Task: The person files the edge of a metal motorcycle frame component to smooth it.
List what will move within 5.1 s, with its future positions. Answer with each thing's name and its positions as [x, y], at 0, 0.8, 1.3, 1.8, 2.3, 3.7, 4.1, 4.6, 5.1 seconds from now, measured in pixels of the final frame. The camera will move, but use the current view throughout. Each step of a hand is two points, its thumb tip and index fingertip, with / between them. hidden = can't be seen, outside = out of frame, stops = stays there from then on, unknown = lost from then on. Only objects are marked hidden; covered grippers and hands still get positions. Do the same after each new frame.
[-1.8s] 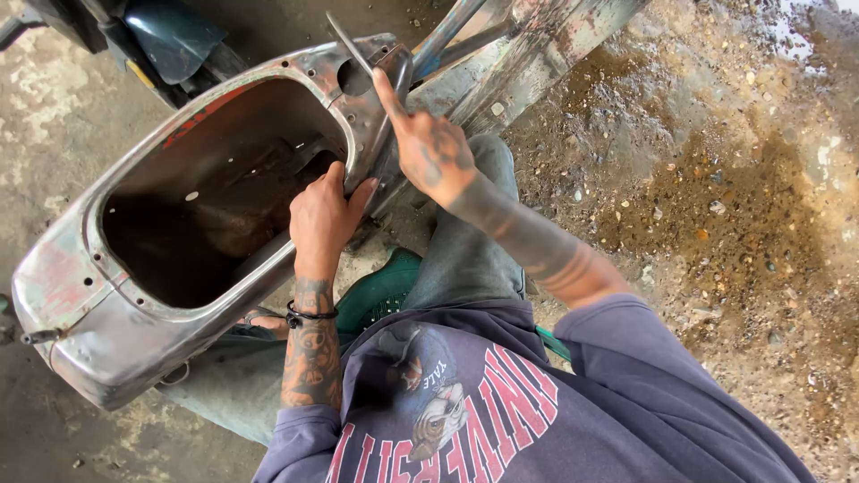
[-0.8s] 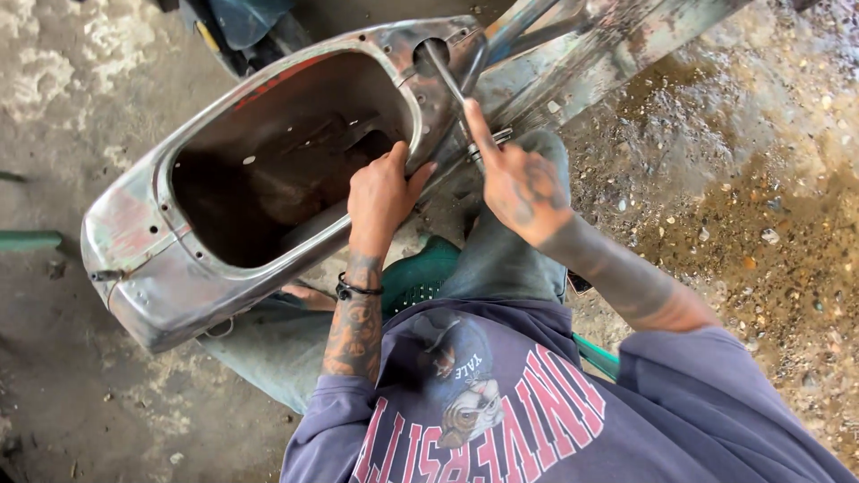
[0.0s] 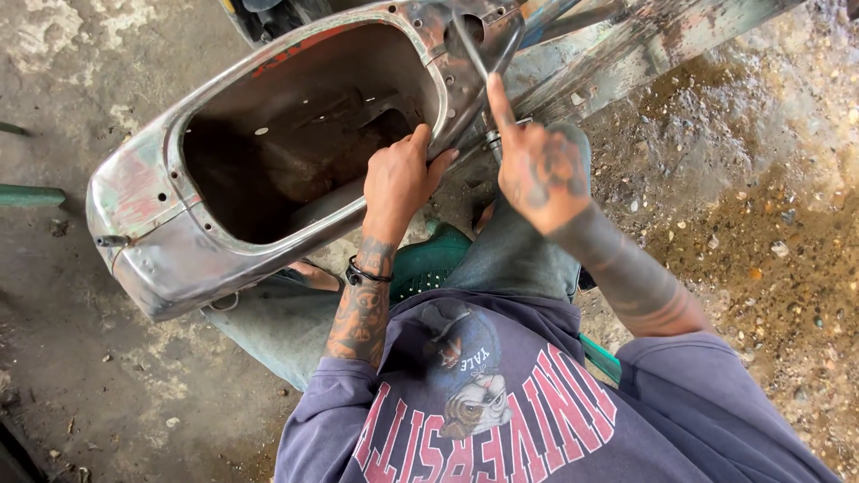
wire brush with red and grey handle: [486, 75] [477, 24] [476, 31] [480, 58] [486, 90] [474, 38] [486, 100] [480, 49] [458, 39]
right hand: [516, 146]/[499, 72] [490, 72]/outside [491, 89]/[487, 13] [505, 125]/[495, 49] [516, 154]/[496, 85] [511, 120]/[489, 42] [527, 167]/[497, 97] [511, 119]/[511, 87] [481, 65]/outside

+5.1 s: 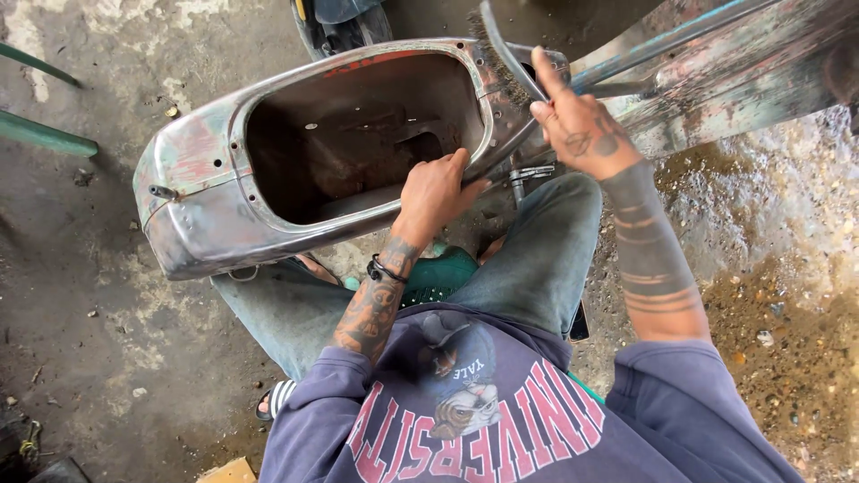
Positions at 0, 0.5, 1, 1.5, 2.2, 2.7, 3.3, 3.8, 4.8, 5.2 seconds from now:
wire brush with red and grey handle: [523, 78] [521, 88] [498, 129] [510, 112] [497, 139] [517, 95] [533, 76] [486, 149] [486, 149] [520, 102]
left hand: [487, 186]/[460, 171] [336, 202]/[315, 200] [336, 196]/[323, 205] [333, 193]/[322, 210] [335, 191]/[322, 217] [345, 199]/[326, 222] [346, 204]/[331, 228] [340, 193]/[332, 209] [352, 193]/[342, 217] [350, 191]/[340, 216]
right hand: [538, 103]/[544, 42] [549, 89]/[547, 82] [513, 118]/[537, 111] [522, 119]/[542, 113] [513, 127]/[533, 126] [528, 102]/[547, 104] [539, 76]/[564, 86] [488, 156]/[511, 144] [493, 151]/[514, 141] [529, 106]/[547, 107]

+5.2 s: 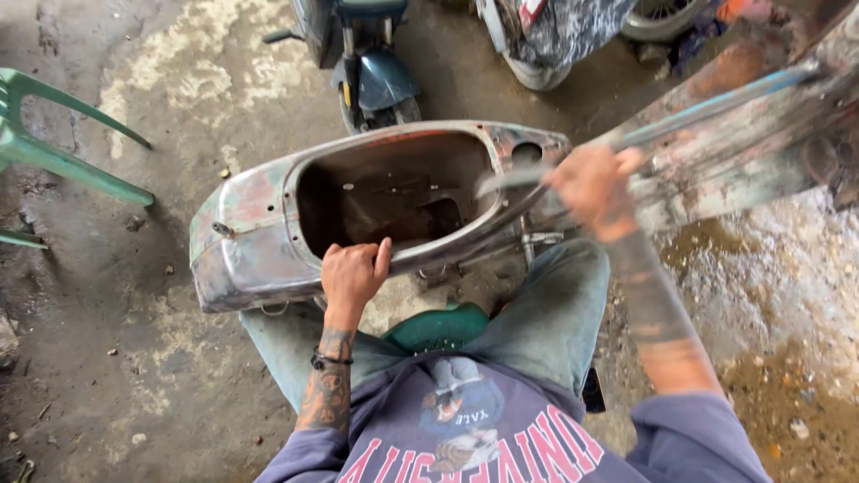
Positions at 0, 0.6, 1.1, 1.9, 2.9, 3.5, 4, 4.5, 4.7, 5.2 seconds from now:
wire brush with red and grey handle: [537, 174] [515, 209] [565, 151] [523, 199] [538, 198] [542, 175] [560, 145] [536, 170] [524, 182] [559, 141]
right hand: [545, 178]/[560, 180] [522, 213]/[539, 204] [579, 159]/[595, 168] [530, 202]/[547, 195] [543, 203]/[558, 195] [547, 174]/[574, 182] [572, 146]/[590, 151] [543, 170]/[566, 172] [530, 179]/[555, 172] [574, 144]/[587, 148]

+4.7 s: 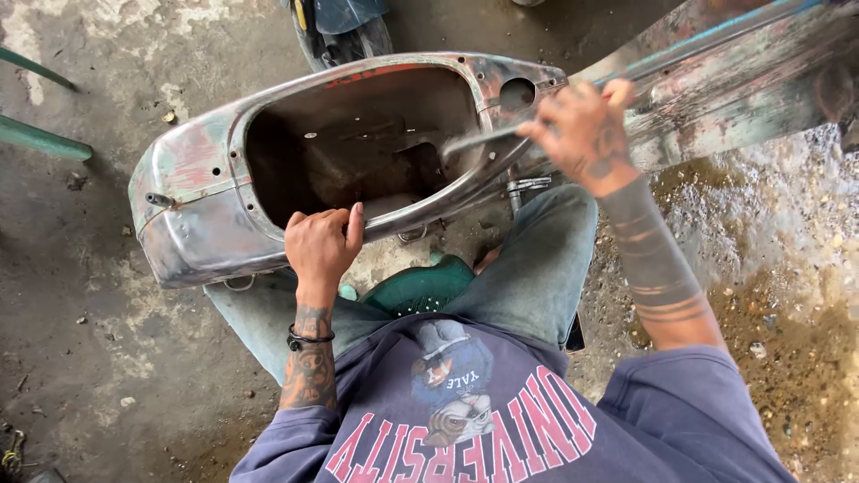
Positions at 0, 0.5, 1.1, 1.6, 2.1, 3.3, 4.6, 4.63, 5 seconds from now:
wire brush with red and grey handle: [513, 131] [552, 80] [548, 108] [517, 131] [559, 89] [513, 133] [544, 108] [555, 92] [559, 80]
right hand: [519, 128]/[548, 118] [570, 84]/[585, 88] [567, 120]/[585, 123] [526, 131]/[551, 136] [574, 99]/[593, 101] [518, 132]/[546, 126] [543, 110]/[574, 122] [551, 104]/[580, 116] [577, 88]/[596, 91]

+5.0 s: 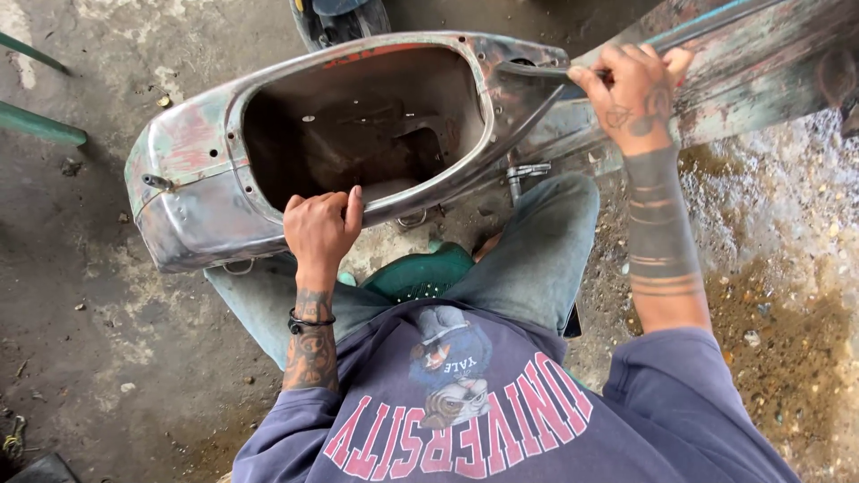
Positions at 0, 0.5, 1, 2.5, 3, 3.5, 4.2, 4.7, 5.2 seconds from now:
wire brush with red and grey handle: [564, 74] [592, 110] [526, 108] [528, 120] [531, 132] [508, 67] [501, 73] [514, 115] [532, 138]
right hand: [581, 82]/[599, 86] [598, 149]/[608, 128] [540, 160]/[535, 109] [552, 167]/[538, 120] [554, 187]/[544, 136] [523, 110]/[518, 59] [520, 111]/[509, 60] [535, 161]/[523, 112] [555, 190]/[542, 137]

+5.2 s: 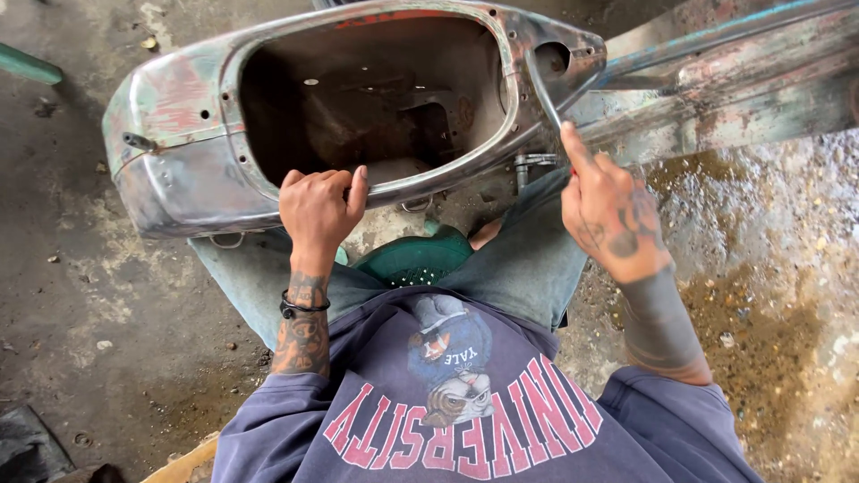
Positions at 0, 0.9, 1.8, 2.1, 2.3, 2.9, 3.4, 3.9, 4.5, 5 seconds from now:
wire brush with red and grey handle: [557, 121] [545, 124] [527, 76] [516, 19] [539, 106] [525, 30] [525, 17] [545, 121] [528, 58] [524, 31]
right hand: [576, 179]/[569, 121] [562, 187]/[559, 123] [542, 133]/[541, 76] [529, 62]/[530, 1] [553, 158]/[552, 102] [539, 81]/[536, 25] [534, 68]/[539, 10] [562, 173]/[555, 121] [545, 94]/[537, 42] [537, 76]/[532, 17]

